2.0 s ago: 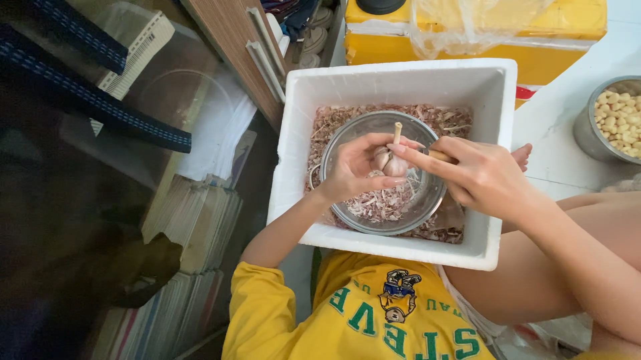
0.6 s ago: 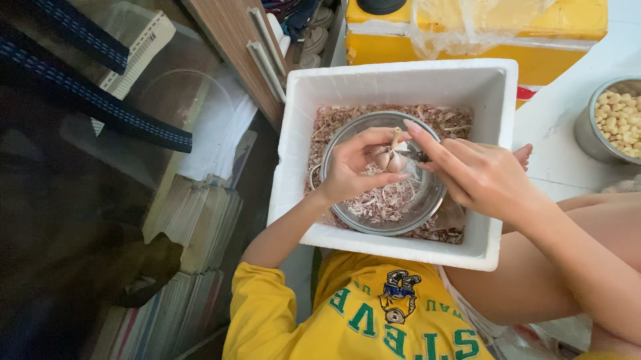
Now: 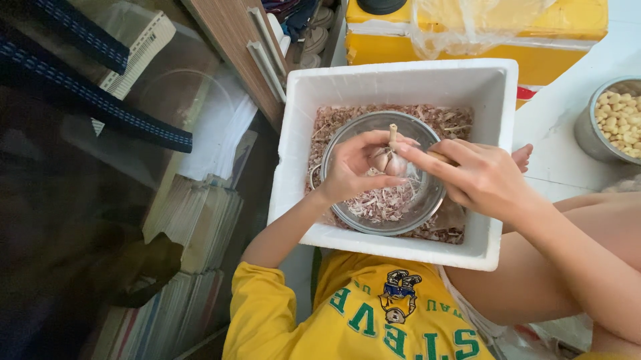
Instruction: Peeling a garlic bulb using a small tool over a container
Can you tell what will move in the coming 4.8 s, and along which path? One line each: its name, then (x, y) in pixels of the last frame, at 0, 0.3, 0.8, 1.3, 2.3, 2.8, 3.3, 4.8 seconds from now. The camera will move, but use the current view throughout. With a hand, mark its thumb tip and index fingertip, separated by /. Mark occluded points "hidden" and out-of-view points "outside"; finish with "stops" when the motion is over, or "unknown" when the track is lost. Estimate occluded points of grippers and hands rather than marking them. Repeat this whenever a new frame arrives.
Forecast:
garlic bulb with stem: (391, 160) (391, 160) (393, 160) (392, 161) (393, 165) (395, 166) (395, 164) (402, 167)
small wooden-handled knife: (433, 154) (431, 154) (441, 152) (423, 155) (424, 165) (424, 165) (433, 155) (462, 135)
left hand: (398, 188)/(397, 141) (398, 191)/(399, 144) (395, 189)/(397, 143) (396, 189)/(398, 143) (396, 192)/(399, 147) (396, 193)/(401, 148) (394, 192)/(397, 146) (401, 198)/(409, 153)
right hand: (441, 168)/(405, 146) (443, 173)/(404, 151) (454, 165)/(410, 142) (434, 163)/(417, 123) (437, 167)/(409, 136) (434, 164)/(410, 132) (440, 167)/(405, 146) (469, 143)/(438, 117)

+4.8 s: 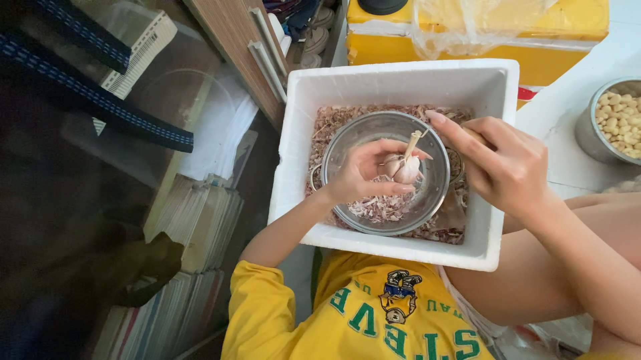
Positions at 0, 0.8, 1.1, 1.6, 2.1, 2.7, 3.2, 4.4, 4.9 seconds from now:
garlic bulb with stem: (403, 167) (386, 146) (381, 146) (383, 138) (380, 144) (377, 145) (378, 145) (381, 135) (379, 137)
small wooden-handled knife: (463, 135) (448, 126) (416, 147) (400, 170) (401, 169) (399, 167) (399, 167) (412, 156) (409, 159)
left hand: (401, 198)/(410, 153) (396, 171)/(388, 133) (396, 158)/(385, 128) (396, 152)/(384, 125) (396, 156)/(377, 136) (393, 150)/(374, 141) (390, 143)/(376, 139) (391, 152)/(384, 144) (389, 152)/(385, 154)
right hand: (469, 143)/(439, 117) (464, 129)/(442, 103) (439, 163)/(412, 131) (409, 174)/(393, 146) (411, 171)/(391, 149) (413, 169)/(390, 153) (417, 168)/(391, 154) (414, 161)/(403, 124) (413, 165)/(400, 134)

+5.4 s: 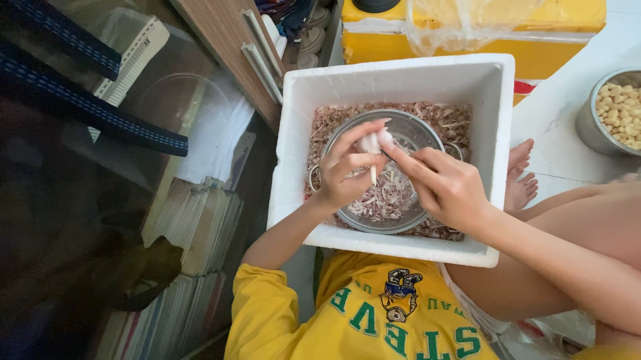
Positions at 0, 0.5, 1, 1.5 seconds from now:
small wooden-handled knife: (409, 161) (408, 160) (415, 146) (420, 140)
right hand: (412, 164)/(389, 148) (415, 159)/(392, 144) (425, 146)/(403, 127) (425, 139)/(411, 118)

